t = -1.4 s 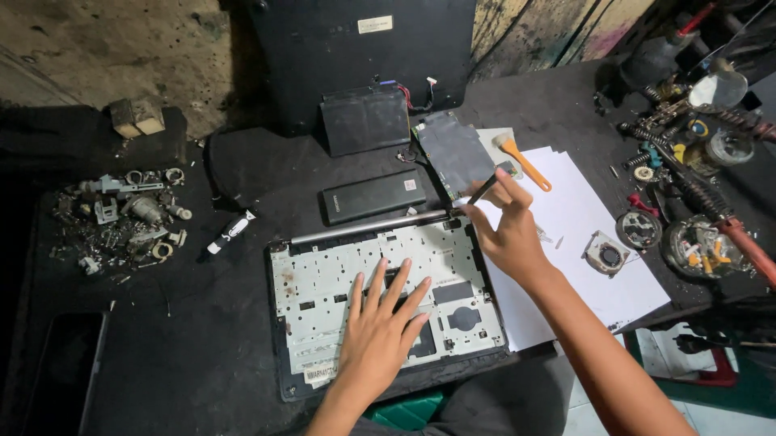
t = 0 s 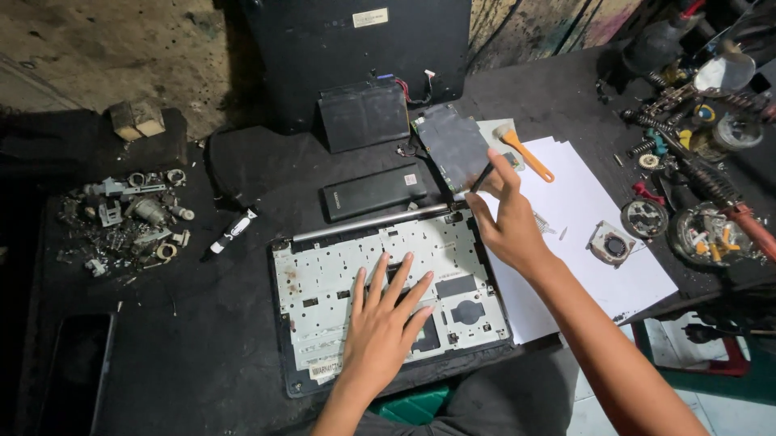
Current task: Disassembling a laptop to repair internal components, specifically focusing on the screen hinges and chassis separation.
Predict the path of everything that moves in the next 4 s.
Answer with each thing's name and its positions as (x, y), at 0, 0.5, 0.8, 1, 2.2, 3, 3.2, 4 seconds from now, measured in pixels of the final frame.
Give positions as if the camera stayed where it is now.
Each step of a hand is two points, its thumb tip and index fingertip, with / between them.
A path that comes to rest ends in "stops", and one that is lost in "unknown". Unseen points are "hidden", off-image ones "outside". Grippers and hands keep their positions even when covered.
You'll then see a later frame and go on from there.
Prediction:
black precision screwdriver: (480, 179) (476, 178) (479, 179) (479, 179) (481, 188) (595, 257) (586, 257) (527, 308)
left hand: (432, 312)/(432, 271) (433, 312)/(432, 271) (433, 312)/(432, 272) (433, 312)/(432, 272) (433, 311)/(432, 271) (433, 310)/(434, 271) (433, 311)/(434, 272) (459, 353)/(458, 333)
right hand: (469, 198)/(489, 156) (465, 197)/(483, 154) (472, 199)/(489, 153) (465, 200)/(491, 156) (475, 198)/(499, 166) (568, 263)/(632, 246) (558, 265)/(619, 244) (502, 325)/(584, 265)

